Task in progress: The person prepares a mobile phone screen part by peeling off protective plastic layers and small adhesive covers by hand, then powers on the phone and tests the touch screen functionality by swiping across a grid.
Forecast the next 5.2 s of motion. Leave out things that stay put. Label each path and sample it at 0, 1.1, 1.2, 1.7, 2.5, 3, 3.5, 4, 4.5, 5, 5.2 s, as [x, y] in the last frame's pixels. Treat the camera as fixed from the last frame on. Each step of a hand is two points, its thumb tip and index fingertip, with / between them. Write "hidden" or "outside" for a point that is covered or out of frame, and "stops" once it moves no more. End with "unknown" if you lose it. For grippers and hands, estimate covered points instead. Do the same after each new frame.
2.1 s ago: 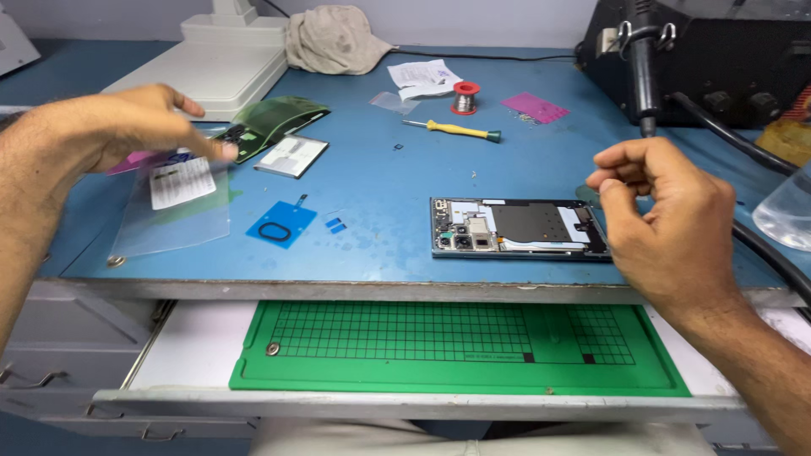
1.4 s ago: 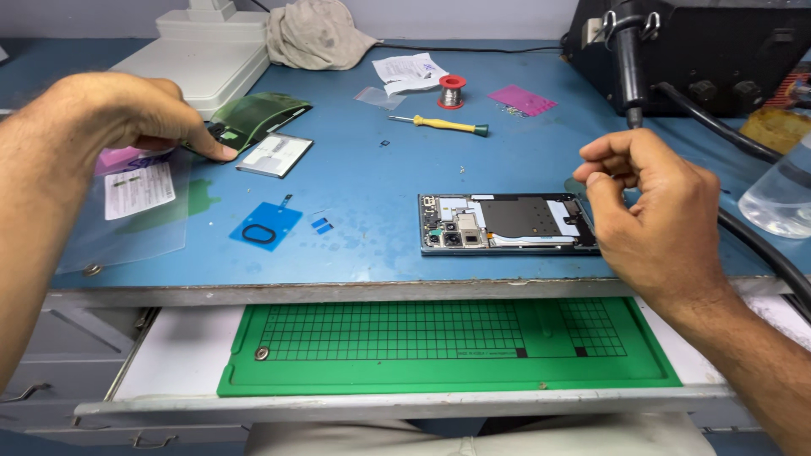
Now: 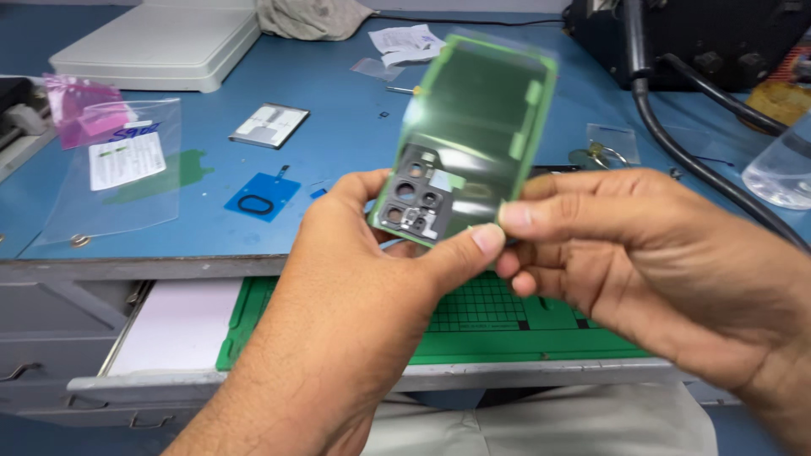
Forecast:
phone back cover with green adhesive film: [464, 146] [497, 169] [497, 168] [493, 182] [501, 173] [512, 171] [515, 187] [535, 213] [541, 204] [519, 185] [519, 183]
left hand: [491, 231]/[440, 183] [411, 226]/[407, 234] [419, 223]/[407, 233] [428, 224]/[419, 234] [440, 213]/[434, 225] [453, 230]/[456, 230] [444, 235]/[443, 250] [454, 267]/[460, 274] [468, 256]/[474, 278] [454, 239]/[439, 263] [455, 237]/[454, 262]
right hand: [524, 206]/[497, 236] [567, 203]/[537, 215] [569, 204]/[537, 214] [574, 243]/[541, 232] [602, 233]/[575, 217] [597, 207]/[598, 219] [612, 167]/[551, 171] [615, 153]/[591, 142] [629, 117]/[591, 140] [579, 246]/[565, 210] [582, 245]/[569, 209]

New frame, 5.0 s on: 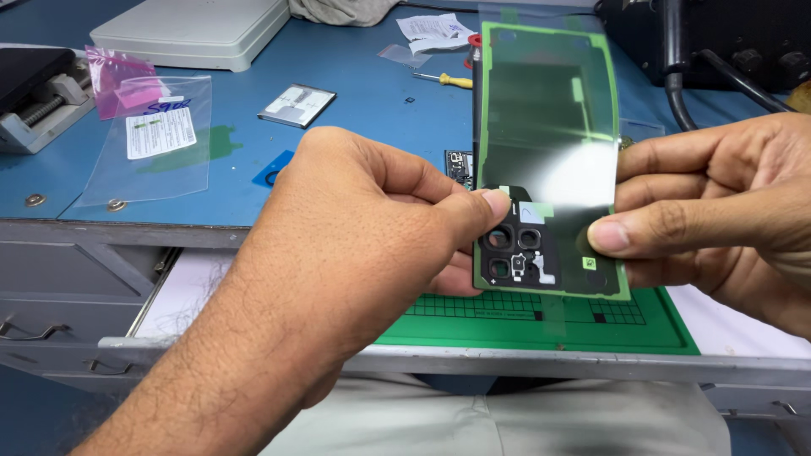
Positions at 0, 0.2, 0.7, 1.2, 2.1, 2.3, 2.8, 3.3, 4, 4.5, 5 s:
phone back cover with green adhesive film: [549, 165] [549, 163] [548, 161] [548, 153] [546, 153] [539, 158] [522, 179] [516, 178] [518, 176] stops
left hand: [488, 212]/[469, 237] [491, 209]/[486, 236] [468, 204]/[483, 232] [478, 227]/[462, 257] [477, 220]/[452, 270] [482, 215]/[456, 265] [467, 225]/[440, 277] [460, 226]/[438, 270] [446, 230]/[432, 265] [451, 226]/[433, 268] [449, 221]/[438, 260]
right hand: [609, 228]/[593, 194] [612, 228]/[597, 192] [621, 227]/[609, 178] [624, 229]/[600, 173] [619, 238]/[598, 180] [616, 238]/[598, 183] [584, 244]/[569, 207] [576, 245]/[557, 210] [578, 242]/[566, 209] [581, 250]/[566, 205] [582, 248]/[567, 204]

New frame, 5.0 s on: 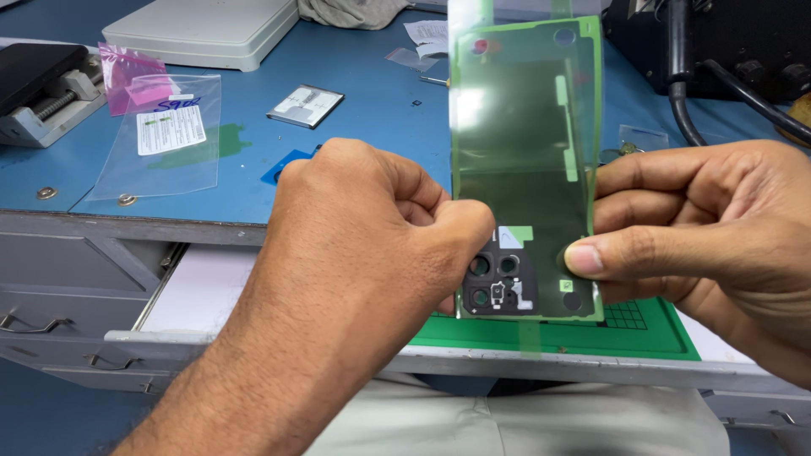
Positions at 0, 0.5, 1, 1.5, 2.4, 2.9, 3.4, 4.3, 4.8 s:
phone back cover with green adhesive film: [526, 175] [533, 167] [543, 171] [545, 173] [541, 173] [543, 186] [497, 136] [519, 147] [549, 162]
left hand: [458, 223]/[446, 261] [469, 197]/[473, 235] [478, 204]/[482, 234] [481, 206]/[488, 236] [475, 214]/[473, 222] [483, 208]/[492, 220] [456, 162]/[464, 176] [475, 169]/[492, 179] [493, 184]/[509, 189]
right hand: [589, 252]/[573, 208] [606, 228]/[591, 195] [612, 196]/[604, 208] [610, 182]/[591, 203] [619, 184]/[593, 196] [614, 182]/[597, 199] [596, 236]/[578, 190] [606, 181]/[588, 213] [618, 163]/[578, 165]

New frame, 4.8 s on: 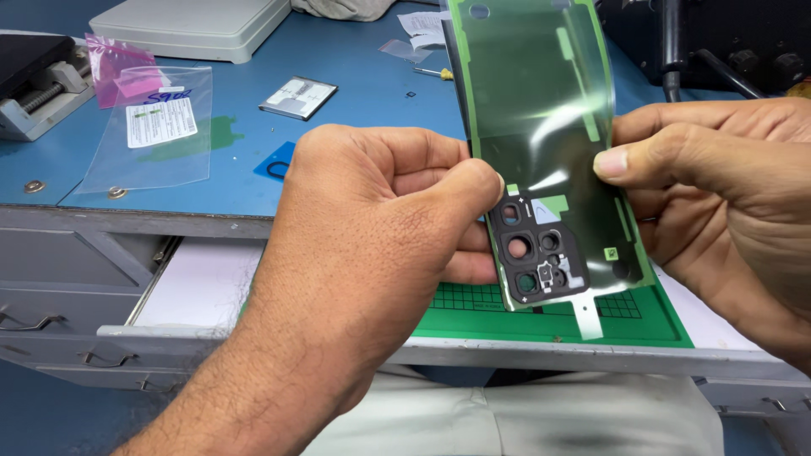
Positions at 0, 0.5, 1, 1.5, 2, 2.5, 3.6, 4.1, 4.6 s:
phone back cover with green adhesive film: [546, 152] [557, 160] [546, 179] [528, 176] [533, 189] [559, 224] [539, 190] [546, 191] [554, 193]
left hand: [489, 173]/[506, 180] [497, 185]/[512, 199] [471, 162]/[491, 204] [464, 173]/[453, 214] [469, 187]/[457, 199] [495, 229]/[489, 218] [475, 194]/[474, 192] [486, 197]/[489, 202] [485, 192]/[499, 215]
right hand: [616, 153]/[576, 156] [635, 144]/[595, 160] [618, 155]/[580, 175] [608, 179]/[581, 184] [602, 161]/[582, 177] [644, 86]/[607, 121] [605, 181]/[598, 195] [601, 177]/[595, 195] [597, 165]/[575, 169]

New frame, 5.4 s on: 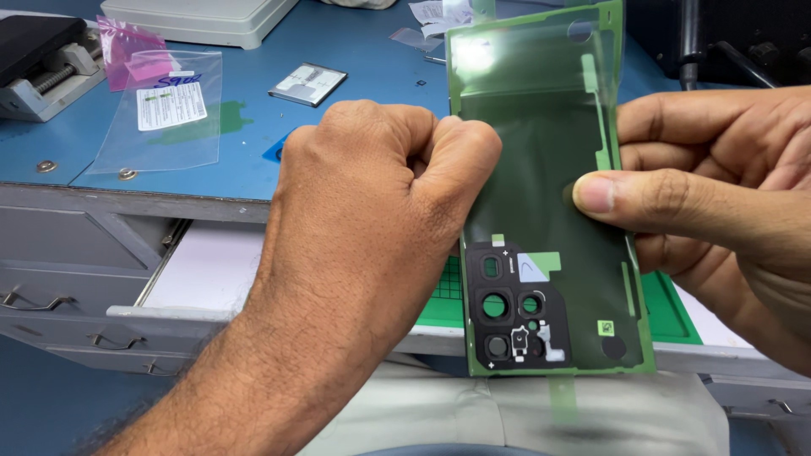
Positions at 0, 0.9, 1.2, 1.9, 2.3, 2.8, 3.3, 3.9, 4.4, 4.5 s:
phone back cover with green adhesive film: [549, 196] [552, 174] [549, 189] [562, 215] [563, 213] [558, 224] [535, 231] [549, 209] [554, 202] [551, 209]
left hand: [462, 136]/[427, 227] [495, 210]/[502, 190] [489, 152]/[487, 162] [510, 167]/[490, 213] [513, 166]/[506, 189] [504, 157]/[499, 207] [448, 111]/[433, 212] [483, 175]/[456, 228] [495, 200]/[535, 147] [488, 176]/[526, 155]
right hand: [596, 183]/[570, 154] [603, 166]/[577, 146] [595, 178]/[573, 150] [620, 135]/[598, 178] [627, 153]/[606, 172] [611, 150]/[573, 151] [601, 158]/[561, 137] [612, 143]/[591, 128] [619, 137]/[601, 126] [614, 142]/[594, 130]

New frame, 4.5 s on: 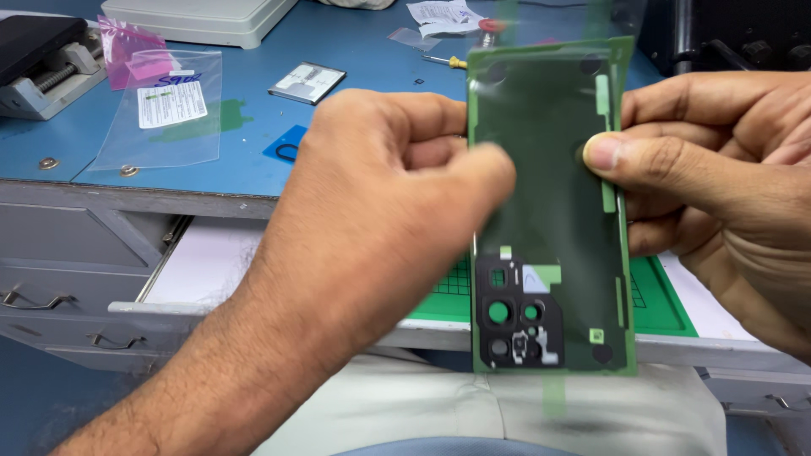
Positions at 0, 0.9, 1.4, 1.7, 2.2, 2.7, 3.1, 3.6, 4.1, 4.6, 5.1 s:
phone back cover with green adhesive film: [549, 209] [550, 257] [553, 268] [563, 270] [594, 281] [584, 274] [573, 262] [586, 268] [589, 279] [589, 278] [562, 280]
left hand: [486, 176]/[523, 155] [517, 166]/[521, 191] [527, 174]/[504, 225] [531, 173]/[525, 207] [544, 166]/[543, 201] [543, 163]/[544, 196] [553, 163]/[557, 182] [568, 180]/[570, 202] [575, 192]/[515, 254] [558, 199]/[565, 227] [451, 132]/[455, 165]
right hand: [610, 143]/[590, 131] [640, 134]/[601, 155] [634, 159]/[613, 167] [645, 134]/[613, 171] [651, 103]/[618, 166] [650, 97]/[610, 151] [664, 106]/[625, 110] [623, 101]/[584, 145] [589, 117]/[553, 162] [577, 156]/[570, 137] [567, 174]/[538, 173]

